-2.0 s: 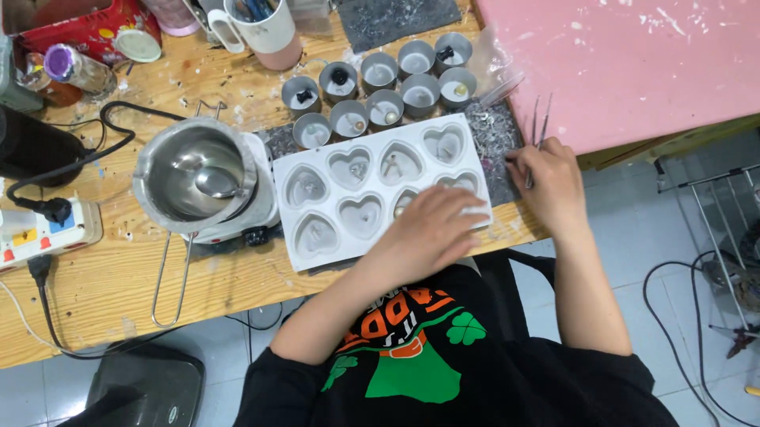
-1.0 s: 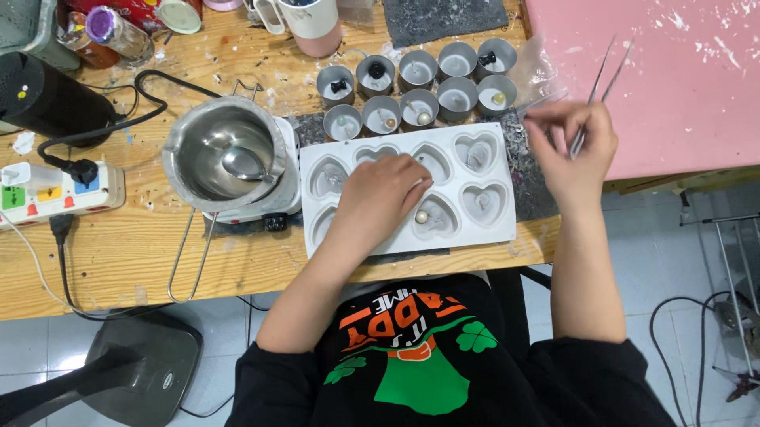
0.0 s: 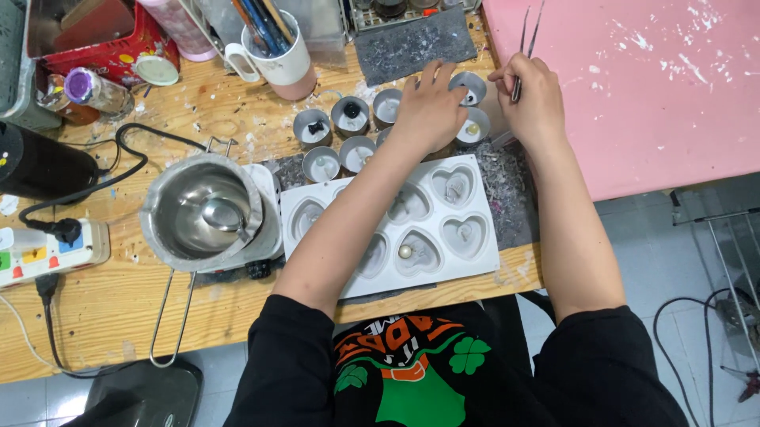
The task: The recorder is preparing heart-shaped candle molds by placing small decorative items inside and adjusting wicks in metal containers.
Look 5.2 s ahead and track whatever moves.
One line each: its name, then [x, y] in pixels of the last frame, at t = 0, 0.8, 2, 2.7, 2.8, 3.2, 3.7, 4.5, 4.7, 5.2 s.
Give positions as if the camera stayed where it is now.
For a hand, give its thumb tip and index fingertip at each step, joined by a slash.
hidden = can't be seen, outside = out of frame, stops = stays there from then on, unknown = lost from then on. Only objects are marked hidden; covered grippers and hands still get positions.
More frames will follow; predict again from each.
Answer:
metal tweezers: [524, 53] [550, 53] [541, 65] [536, 64] [533, 64] [520, 63] [523, 59] [498, 78] [490, 84] [488, 83]
left hand: [461, 114]/[459, 95] [458, 114]/[459, 99] [455, 104]/[459, 97] [456, 103]/[458, 94] [459, 100]/[458, 94] [448, 86]/[449, 86] [451, 87]/[450, 85] [443, 82]/[449, 82] stops
right hand: [502, 84]/[513, 84] [521, 55]/[528, 57] [575, 46]/[538, 45] [568, 44]/[536, 47] [564, 44]/[533, 56] [531, 50]/[526, 57] [535, 49]/[534, 51] [496, 77]/[504, 71] [487, 84]/[495, 76] [485, 86]/[491, 76]

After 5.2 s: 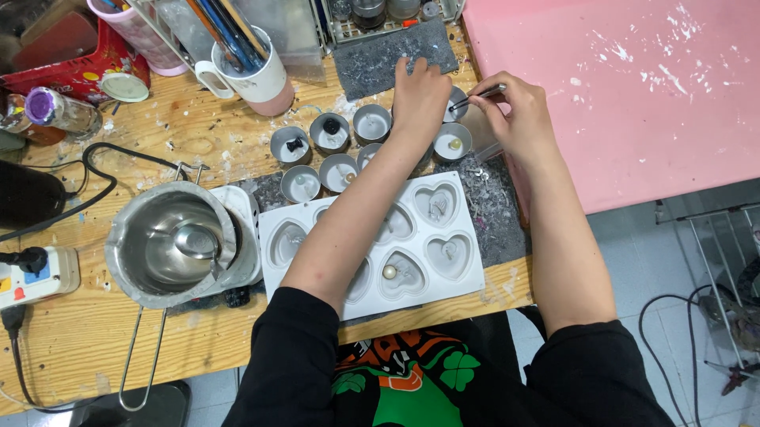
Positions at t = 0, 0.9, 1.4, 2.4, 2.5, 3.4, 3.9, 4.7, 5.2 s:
metal tweezers: [477, 96] [517, 67] [673, 103] [553, 254] [549, 253] [507, 244] stops
left hand: [432, 91]/[435, 92] [433, 91]/[439, 91] [470, 193]/[475, 183] [493, 224]/[497, 220] [492, 252]/[504, 245] [425, 312]/[426, 301] [400, 295]/[404, 284] [391, 296]/[394, 286] [382, 299]/[384, 289]
right hand: [474, 98]/[480, 89] [506, 67]/[514, 61] [655, 100]/[684, 94] [544, 242]/[555, 242] [522, 245]/[530, 245] [469, 278]/[479, 256] [456, 284]/[472, 250] [471, 249]/[475, 228] [487, 239]/[489, 229]

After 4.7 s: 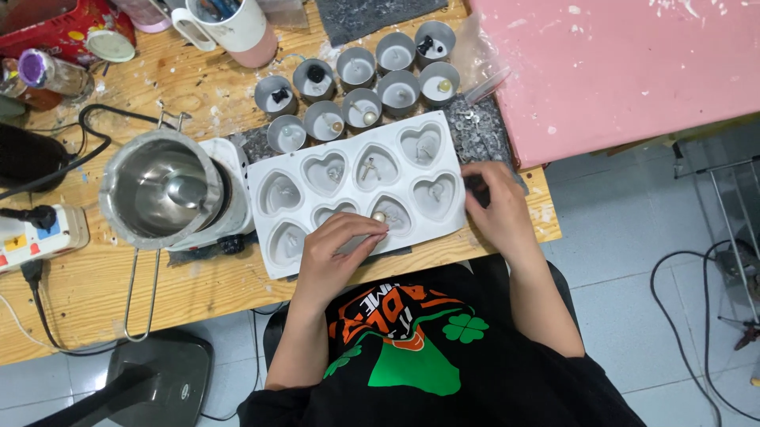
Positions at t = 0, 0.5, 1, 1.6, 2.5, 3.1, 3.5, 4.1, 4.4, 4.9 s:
small dark red bead: hidden hidden hidden [486, 189] [430, 195] [344, 205] [338, 211] [330, 221] [337, 220] [338, 218]
left hand: [379, 238]/[380, 227] [371, 243]/[371, 232] [387, 224]/[388, 210] [357, 219]/[352, 209] [414, 320]/[421, 315] [414, 323]/[424, 320] [415, 323]/[426, 320] [418, 321]/[430, 318] stops
right hand: [462, 194]/[465, 171] [478, 183]/[479, 172] [488, 178]/[488, 167] [492, 196]/[496, 186] [441, 201]/[449, 193] [353, 205]/[345, 195] [355, 234]/[331, 221] [361, 230]/[334, 219] [367, 234]/[340, 222] [371, 234]/[343, 220]

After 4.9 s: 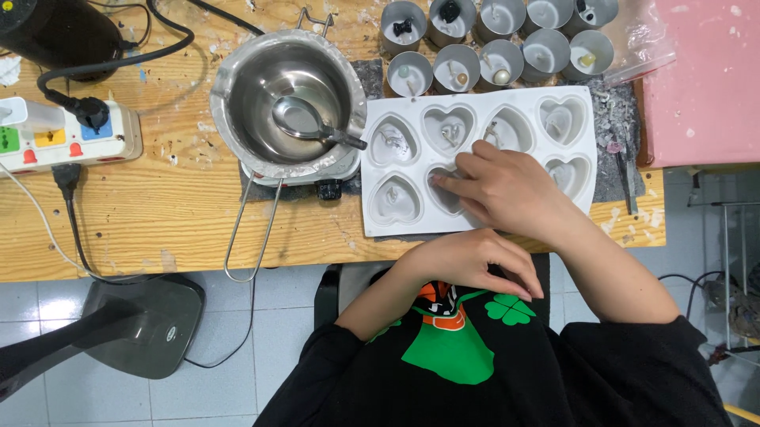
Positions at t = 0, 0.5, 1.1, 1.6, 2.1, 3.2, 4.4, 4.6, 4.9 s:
metal tweezers: [626, 174] [626, 174] [626, 174] [666, 163] [643, 204] [468, 201] [715, 96] [734, 38] [651, 38]
small dark red bead: [432, 179] [434, 192] [434, 192] [434, 192] [434, 192] [434, 194] [602, 91] [624, 25] [572, 36]
small pink bead: hidden [502, 227] [472, 222] [440, 224] [422, 210] [428, 206] [514, 216] [537, 206] hidden
left hand: [522, 302]/[535, 298] [488, 228]/[496, 217] [460, 225]/[462, 209] [429, 224]/[432, 211] [419, 207]/[418, 196] [426, 204]/[425, 191] [510, 216]/[513, 203] [533, 211]/[530, 200] [535, 205]/[534, 198]
right hand: [468, 203]/[441, 182] [542, 223]/[534, 210] [645, 187]/[648, 183] [664, 199]/[671, 197] [621, 205]/[630, 198] [462, 217]/[467, 201] [743, 83]/[732, 95] [742, 21]/[754, 27] [651, 27]/[664, 33]

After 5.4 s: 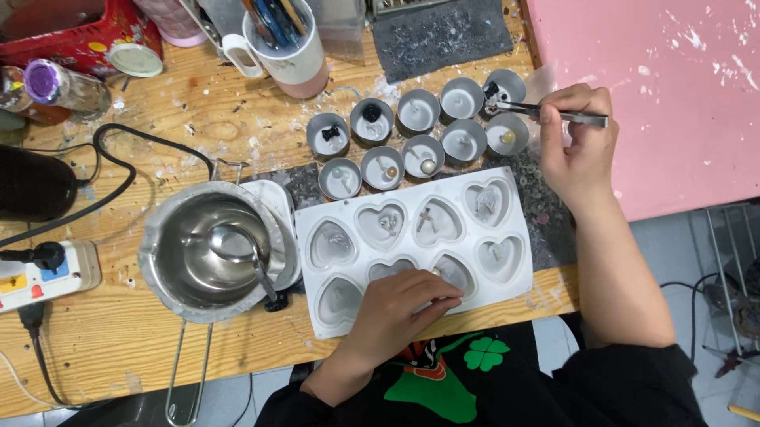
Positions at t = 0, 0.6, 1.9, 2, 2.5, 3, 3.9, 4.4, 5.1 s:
metal tweezers: [552, 113] [481, 97] [481, 101] [481, 102] [515, 86] [494, 246] [573, 181] [503, 107] [601, 119]
small dark red bead: [493, 103] [455, 101] [456, 102] [456, 103] stops
small pink bead: hidden hidden hidden hidden [426, 270] [421, 277] [493, 210] [460, 147] [456, 148]
left hand: [457, 306]/[457, 295] [442, 289]/[445, 277] [442, 289]/[447, 276] [444, 289]/[447, 276] [420, 276]/[421, 264] [410, 284]/[406, 273] [438, 301]/[439, 291] stops
right hand: [547, 103]/[560, 109] [471, 99]/[481, 93] [471, 103]/[484, 99] [470, 104]/[484, 102] [493, 93]/[505, 88] [445, 283]/[489, 278] [504, 204]/[549, 223] [470, 148]/[492, 140] [572, 153]/[561, 152]

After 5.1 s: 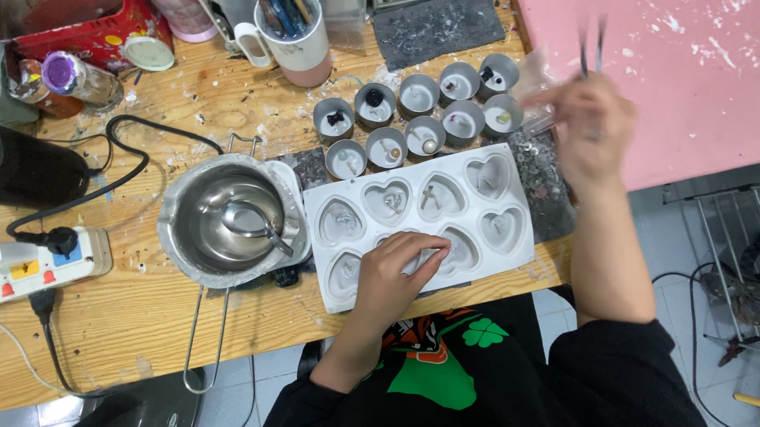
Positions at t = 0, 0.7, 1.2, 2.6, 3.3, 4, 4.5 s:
metal tweezers: [590, 69] [578, 227] [572, 231] [511, 128] [535, 119] [610, 107] hidden
left hand: [445, 255]/[445, 244] [461, 257]/[464, 248] [473, 259]/[473, 250] [454, 139]/[457, 124] [452, 148]/[456, 134] [424, 227]/[433, 197] [328, 312]/[316, 303]
right hand: [565, 102]/[556, 106] [570, 219]/[579, 211] [564, 222]/[573, 216] [502, 129]/[512, 126] [530, 119]/[539, 118] [596, 98]/[609, 87] [596, 212]/[582, 226]

